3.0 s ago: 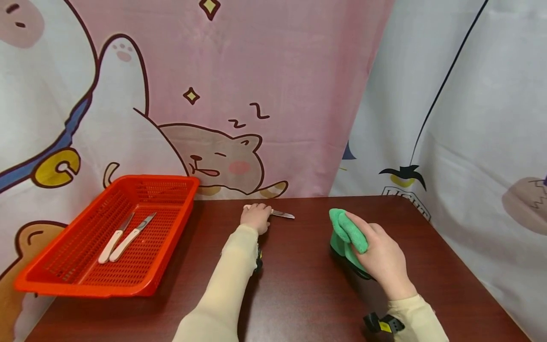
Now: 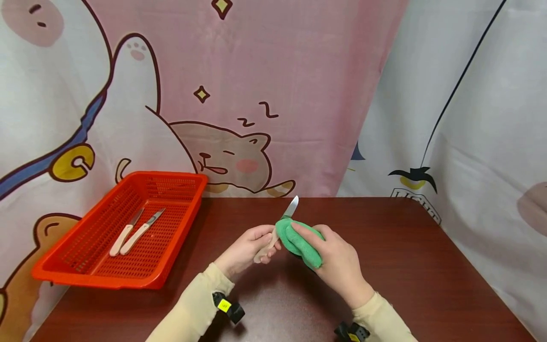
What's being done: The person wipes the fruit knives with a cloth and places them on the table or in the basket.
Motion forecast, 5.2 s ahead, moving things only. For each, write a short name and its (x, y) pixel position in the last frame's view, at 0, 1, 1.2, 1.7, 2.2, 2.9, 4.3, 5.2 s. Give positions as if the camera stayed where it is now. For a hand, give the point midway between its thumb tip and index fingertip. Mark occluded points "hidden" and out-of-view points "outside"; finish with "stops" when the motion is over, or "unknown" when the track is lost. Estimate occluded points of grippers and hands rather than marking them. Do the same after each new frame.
green cloth: (298, 241) (304, 225) (307, 221) (314, 220) (306, 222) (290, 235) (292, 234) (305, 226)
right hand: (307, 241) (311, 224) (314, 220) (321, 217) (316, 222) (297, 234) (299, 232) (313, 225)

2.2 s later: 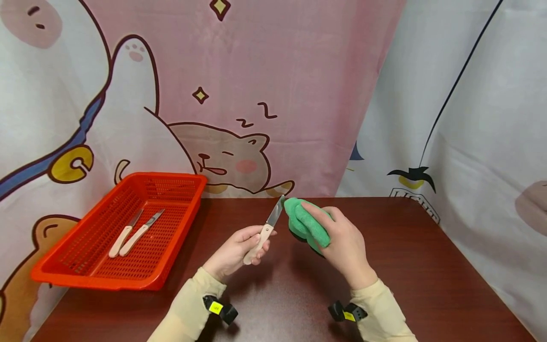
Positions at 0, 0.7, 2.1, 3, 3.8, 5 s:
white-handled fruit knife: (266, 231) (265, 231) (271, 235) (275, 238) (272, 237) (268, 235)
green cloth: (305, 222) (289, 235) (291, 235) (304, 226) (315, 219) (288, 237)
right hand: (315, 222) (296, 234) (298, 232) (312, 226) (324, 218) (294, 236)

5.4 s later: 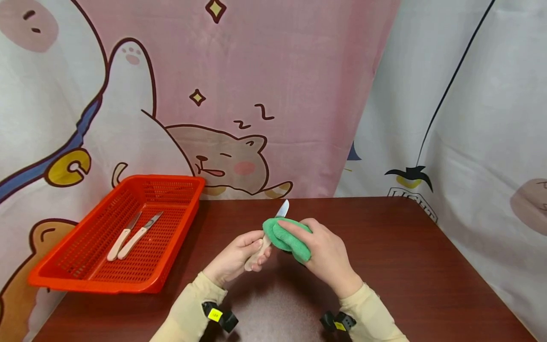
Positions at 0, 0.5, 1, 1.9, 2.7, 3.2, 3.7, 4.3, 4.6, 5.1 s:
white-handled fruit knife: (268, 237) (271, 238) (273, 241) (273, 243) (266, 232) (257, 224) (254, 219) (260, 223) (263, 225) (265, 228)
green cloth: (287, 238) (293, 233) (300, 227) (310, 223) (317, 221) (316, 221) (309, 221) (286, 234) stops
left hand: (275, 245) (279, 246) (280, 248) (280, 250) (273, 239) (261, 230) (255, 225) (261, 228) (264, 230) (267, 231)
right hand: (294, 236) (299, 232) (309, 227) (318, 221) (325, 218) (325, 217) (316, 219) (294, 234) stops

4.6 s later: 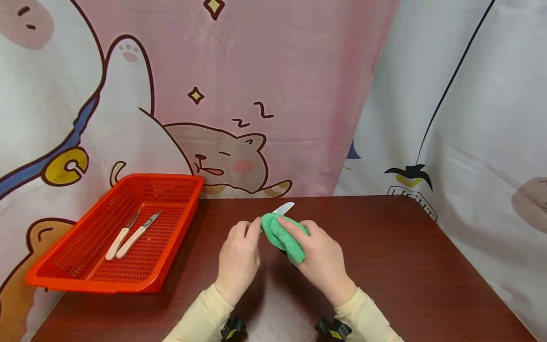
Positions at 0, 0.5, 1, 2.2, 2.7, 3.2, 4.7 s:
green cloth: (285, 236) (286, 234) (300, 224) (320, 216) (317, 217) (294, 229) (287, 236)
right hand: (291, 235) (294, 234) (308, 224) (329, 213) (325, 214) (302, 229) (294, 235)

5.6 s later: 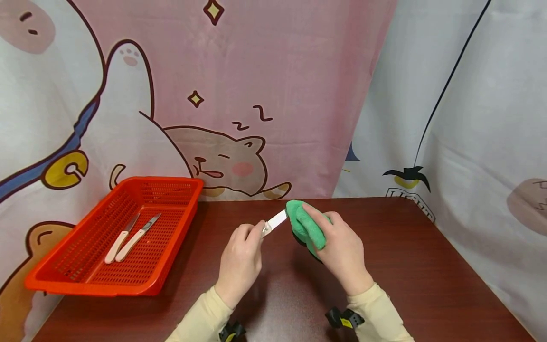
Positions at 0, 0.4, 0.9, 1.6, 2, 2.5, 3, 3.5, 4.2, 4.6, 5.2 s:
white-handled fruit knife: (267, 228) (265, 227) (263, 226) (263, 227) (265, 228) (266, 229) (268, 229) (267, 229) (248, 223) (217, 210) (165, 188)
green cloth: (305, 225) (311, 222) (303, 227) (286, 237) (285, 238) (287, 237) (294, 233) (304, 228) (326, 226) (335, 231) (343, 236)
left hand: (268, 232) (267, 231) (265, 231) (266, 231) (268, 232) (269, 233) (269, 233) (269, 233) (248, 229) (218, 217) (167, 199)
right hand: (314, 223) (319, 219) (311, 224) (293, 237) (292, 237) (294, 236) (301, 230) (313, 225) (335, 221) (344, 226) (352, 231)

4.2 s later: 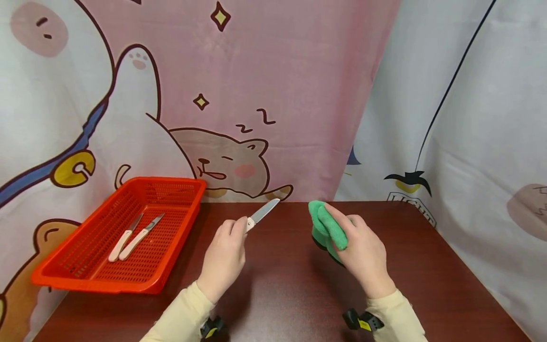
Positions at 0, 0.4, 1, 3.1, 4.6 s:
white-handled fruit knife: (250, 223) (220, 210) (170, 188) (163, 234) hidden
green cloth: (327, 228) (335, 233) (343, 238) (331, 243) (297, 244)
left hand: (250, 229) (221, 217) (171, 198) unknown
right hand: (336, 223) (345, 228) (353, 233) (339, 239) (304, 247)

